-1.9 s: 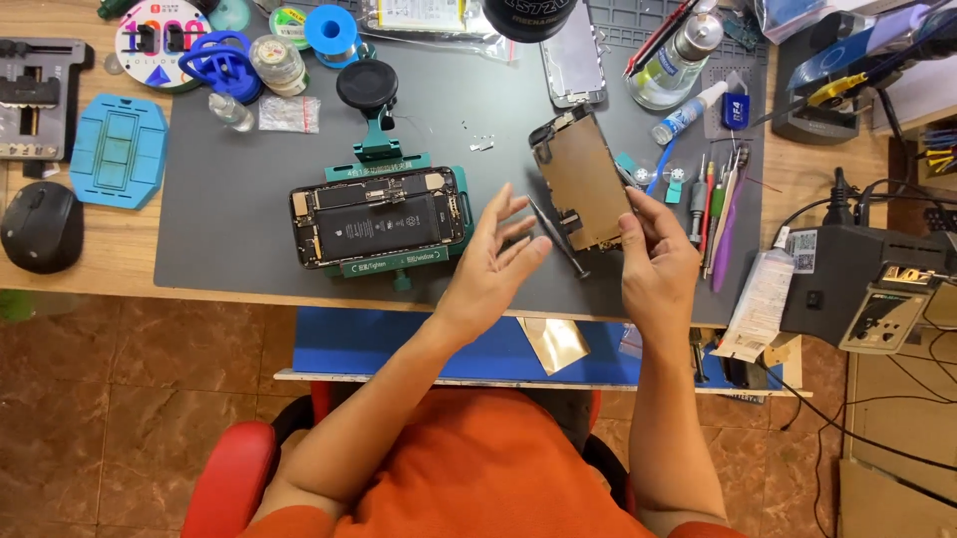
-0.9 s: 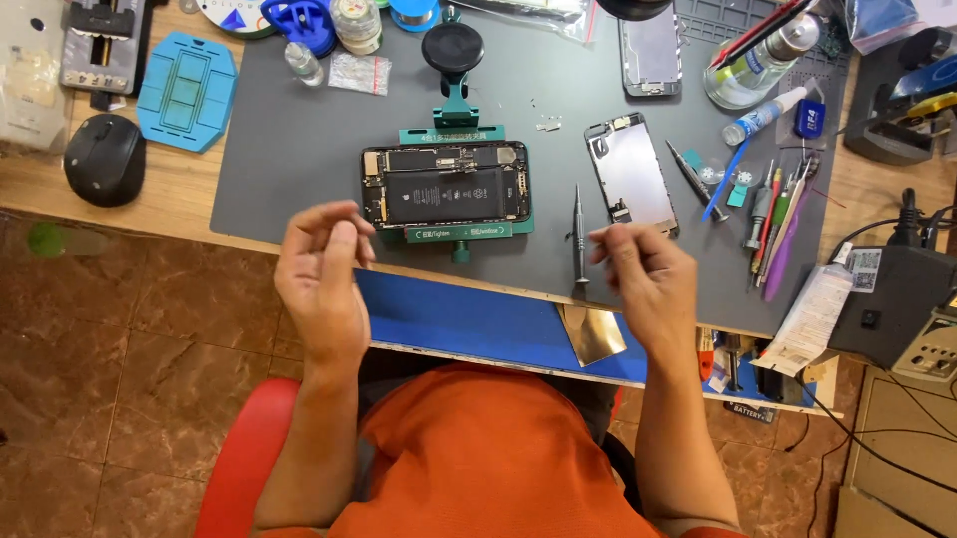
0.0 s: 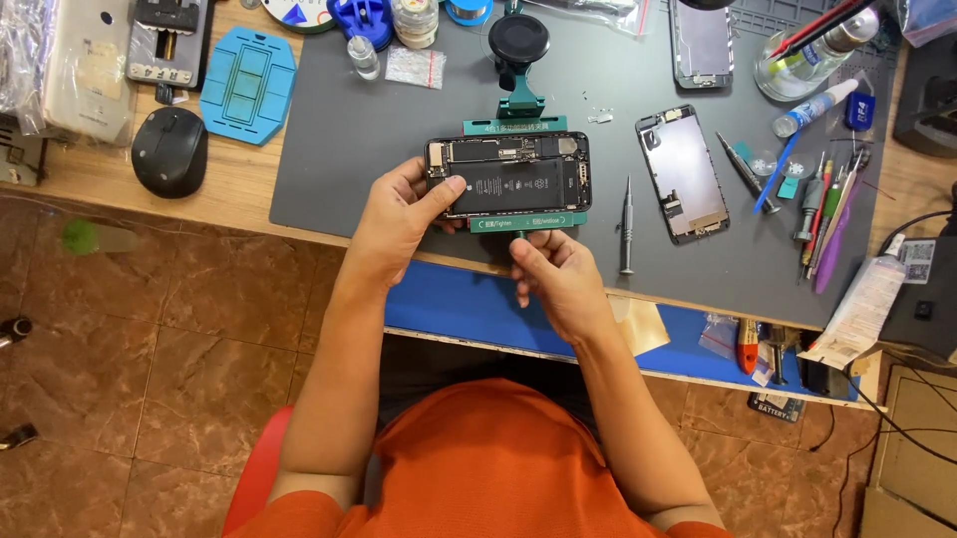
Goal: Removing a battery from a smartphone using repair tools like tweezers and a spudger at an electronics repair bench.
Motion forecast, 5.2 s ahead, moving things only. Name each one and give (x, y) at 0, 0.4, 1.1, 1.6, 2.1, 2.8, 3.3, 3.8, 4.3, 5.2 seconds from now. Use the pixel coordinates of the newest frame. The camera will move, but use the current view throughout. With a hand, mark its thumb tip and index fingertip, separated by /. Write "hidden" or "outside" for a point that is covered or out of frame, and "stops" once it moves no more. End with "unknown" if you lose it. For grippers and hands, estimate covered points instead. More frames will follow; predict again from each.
opened smartphone body with battery: (508, 175) (506, 173) (508, 174) (508, 175) (506, 175) (508, 195) (528, 162) (509, 192) (581, 253) (659, 198)
green phone clamp fixture with suction cup: (519, 175) (519, 173) (520, 173) (518, 174) (519, 174) (549, 176) (549, 176) (549, 176) (549, 176) (527, 180)
slim gray precision screwdriver: (627, 226) (627, 226) (627, 226) (627, 226) (627, 226) (627, 226) (627, 216) (762, 242) (827, 230) (827, 230)
left hand: (466, 175)/(464, 167) (477, 169)/(473, 184) (454, 164)/(462, 189) (438, 165)/(454, 187) (465, 171)/(467, 190) (456, 182)/(464, 192) (487, 198)/(499, 187) (468, 221)/(474, 202) (535, 262)/(545, 240) (504, 133)/(501, 100)
right hand: (519, 243)/(522, 247) (518, 248)/(519, 248) (526, 246)/(510, 253) (522, 249)/(519, 255) (515, 245)/(518, 252) (637, 232)/(601, 220) (627, 244)/(642, 226) (779, 265)/(782, 253) (839, 241)/(761, 207) (747, 241)/(721, 218)

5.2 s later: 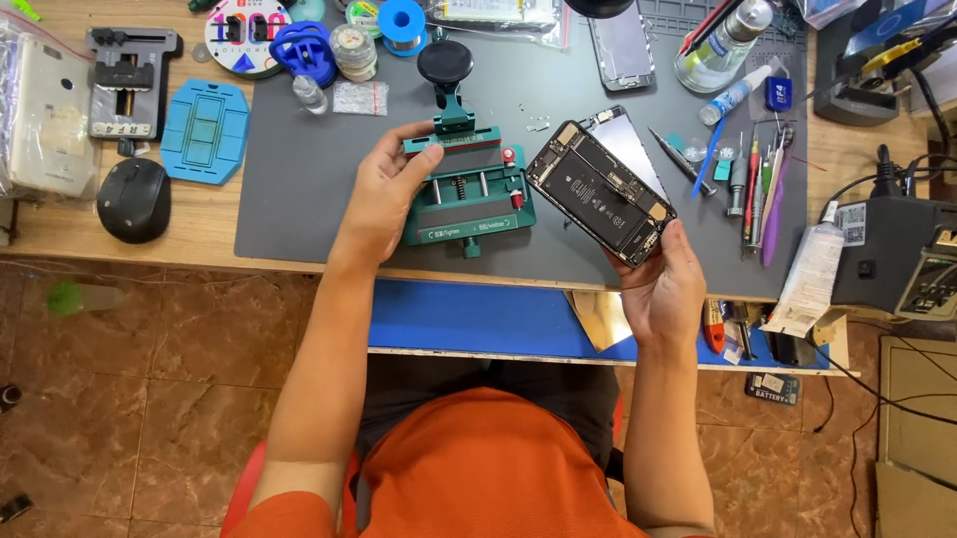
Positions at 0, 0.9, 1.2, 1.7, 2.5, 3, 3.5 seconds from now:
opened smartphone body with battery: (601, 194) (595, 205) (599, 208) (594, 200) (587, 203) (576, 207) (530, 209)
green phone clamp fixture with suction cup: (465, 188) (459, 193) (462, 186) (466, 186) (457, 186) (376, 158) outside
left hand: (439, 148)/(436, 119) (464, 114)/(467, 123) (454, 110)/(461, 94) (443, 145)/(465, 133) (419, 165)/(421, 149) (362, 182)/(319, 134) outside
right hand: (680, 224)/(655, 206) (674, 233)/(650, 212) (670, 233)/(653, 218) (670, 228)/(648, 209) (667, 229)/(644, 209) (658, 230)/(637, 207) (610, 232)/(593, 221)

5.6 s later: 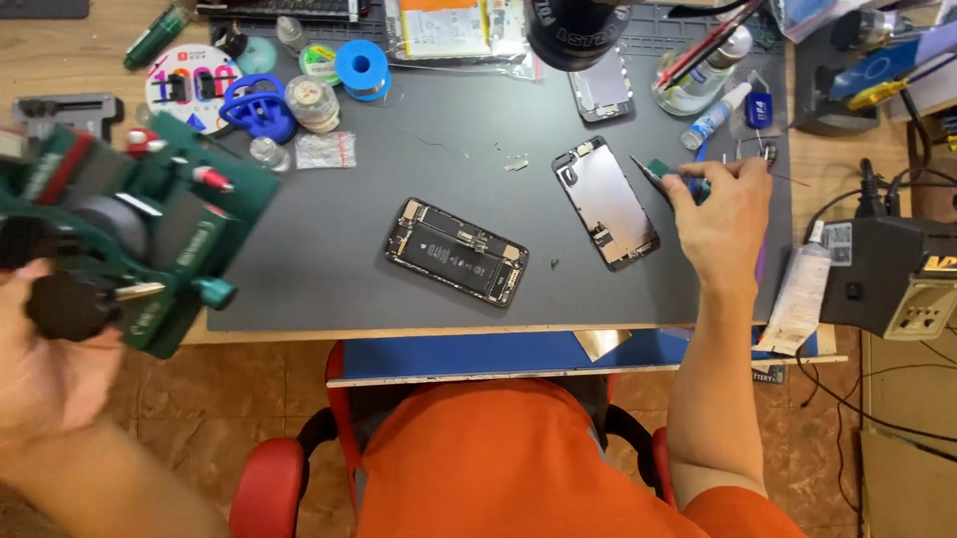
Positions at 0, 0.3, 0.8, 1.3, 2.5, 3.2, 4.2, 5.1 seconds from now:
green phone clamp fixture with suction cup: (127, 232) (282, 276) (287, 291) (278, 289) (277, 292) (269, 292) (267, 288) (129, 184)
small teal clamp block: (662, 172) (652, 162) (294, 233) (238, 235) (290, 239) (283, 237) (280, 235) (145, 124)
small teal clamp block: (705, 194) (705, 194) (705, 194) (705, 194) (713, 185) (227, 238) (223, 241) (72, 117)
left hand: (71, 244)/(66, 225) (205, 279)/(215, 245) (223, 269)/(244, 244) (226, 264)/(248, 239) (200, 255)/(226, 240) (188, 251)/(221, 223) (191, 258)/(223, 236) outside
right hand: (671, 180)/(689, 170) (657, 174)/(667, 164) (319, 221)/(294, 210) (261, 233)/(233, 226) (705, 180)/(723, 166) (230, 238)/(208, 218) (208, 219)/(202, 189) (183, 231)/(194, 164)

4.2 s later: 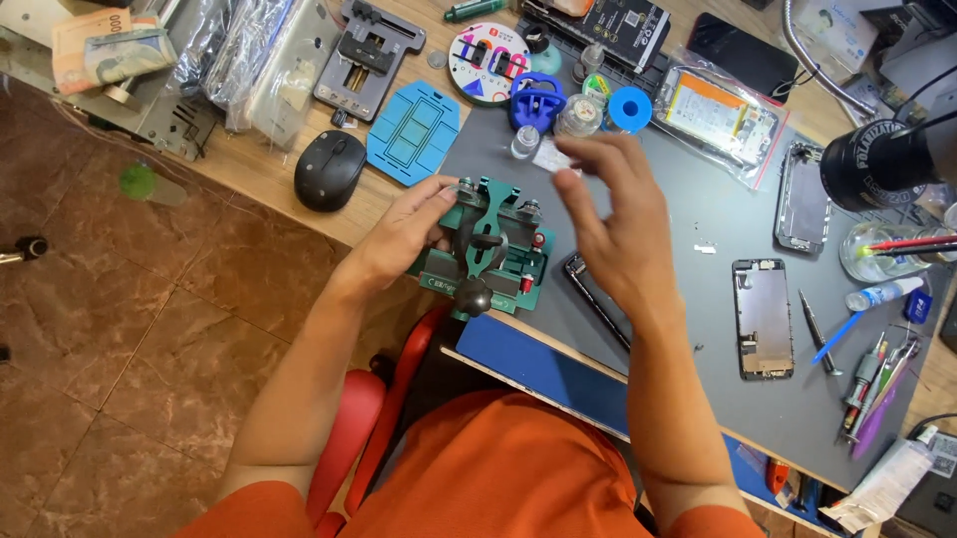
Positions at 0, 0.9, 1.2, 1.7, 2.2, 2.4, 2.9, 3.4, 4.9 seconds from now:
opened smartphone body with battery: (601, 302) (601, 302) (601, 302) (601, 302) (601, 302) (601, 302) (656, 311) (645, 313) (682, 303)
green phone clamp fixture with suction cup: (486, 247) (468, 115) outside outside hidden hidden hidden hidden hidden
small teal clamp block: (529, 211) (530, 81) outside hidden hidden hidden hidden hidden hidden
small teal clamp block: (468, 190) (456, 43) hidden hidden hidden hidden hidden hidden hidden
left hand: (449, 192)/(475, 187) (314, 157)/(325, 139) (423, 179)/(428, 160) (418, 176)/(419, 155) (423, 181)/(425, 166) (432, 195)/(436, 182) (607, 291)/(594, 261) (604, 303)/(576, 263) (696, 284)/(712, 265)
right hand: (559, 181)/(553, 153) (496, 174)/(511, 124) outside outside (441, 85)/(455, 47) (560, 263)/(552, 244) (641, 361)/(697, 314) (635, 356)/(678, 306) (686, 302)/(675, 285)

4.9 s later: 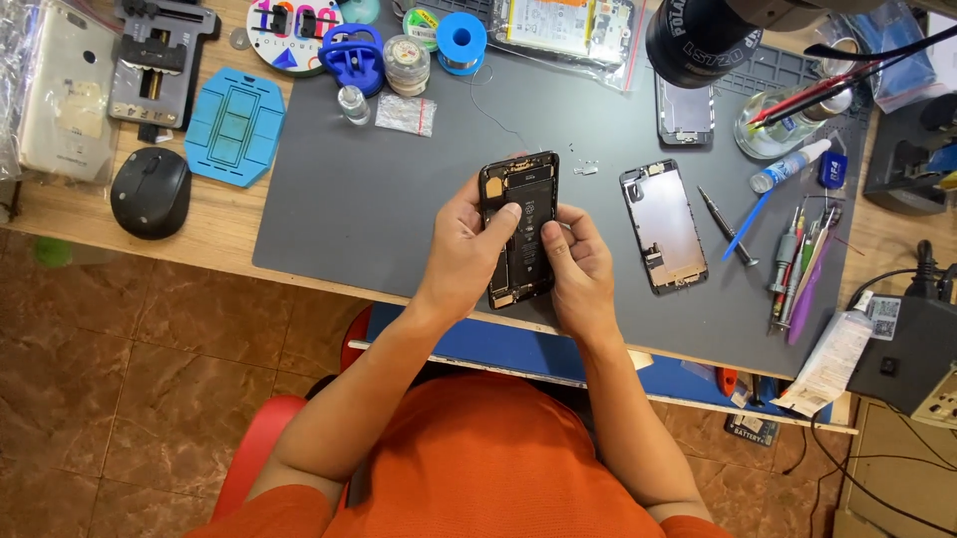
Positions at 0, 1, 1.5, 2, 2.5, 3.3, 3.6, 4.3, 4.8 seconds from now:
opened smartphone body with battery: (519, 229) (527, 217) (526, 221) (524, 223) (523, 226) (517, 231) (521, 229) (504, 216) (526, 237)
left hand: (522, 204)/(532, 179) (525, 229)/(537, 167) (525, 229)/(537, 164) (518, 231)/(530, 168) (518, 230)/(531, 166) (512, 224)/(521, 161) (513, 223)/(524, 157) (488, 194)/(484, 139) (492, 187)/(490, 189)
right hand: (549, 225)/(540, 210) (535, 206)/(538, 199) (533, 204)/(533, 199) (534, 200)/(534, 197) (532, 203)/(534, 192) (528, 197)/(522, 190) (531, 194)/(531, 194) (525, 243)/(532, 202) (532, 266)/(543, 229)

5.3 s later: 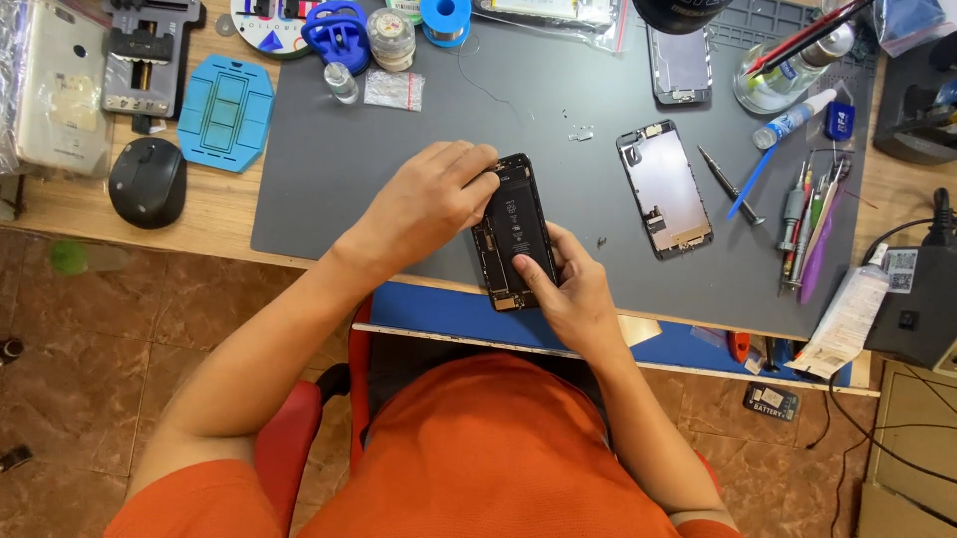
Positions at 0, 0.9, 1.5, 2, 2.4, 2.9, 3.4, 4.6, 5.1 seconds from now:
opened smartphone body with battery: (513, 232) (509, 250) (514, 251) (519, 250) (519, 252) (513, 250) (506, 249) (500, 251) (497, 253)
thin metal tweezers: (819, 227) (819, 227) (819, 227) (819, 227) (819, 227) (831, 182) (867, 267) (570, 213) (570, 213)
left hand: (487, 183)/(486, 180) (487, 208)/(479, 203) (494, 200)/(482, 203) (495, 202)/(490, 201) (494, 202)/(490, 201) (493, 202)/(487, 207) (487, 202)/(483, 207) stops
right hand: (517, 258)/(526, 223) (541, 249)/(552, 237) (551, 248)/(551, 238) (555, 247)/(554, 237) (665, 221)/(659, 215) (843, 187)/(842, 192) (881, 248)/(880, 248) (530, 209)/(522, 207) (530, 209)/(519, 208)

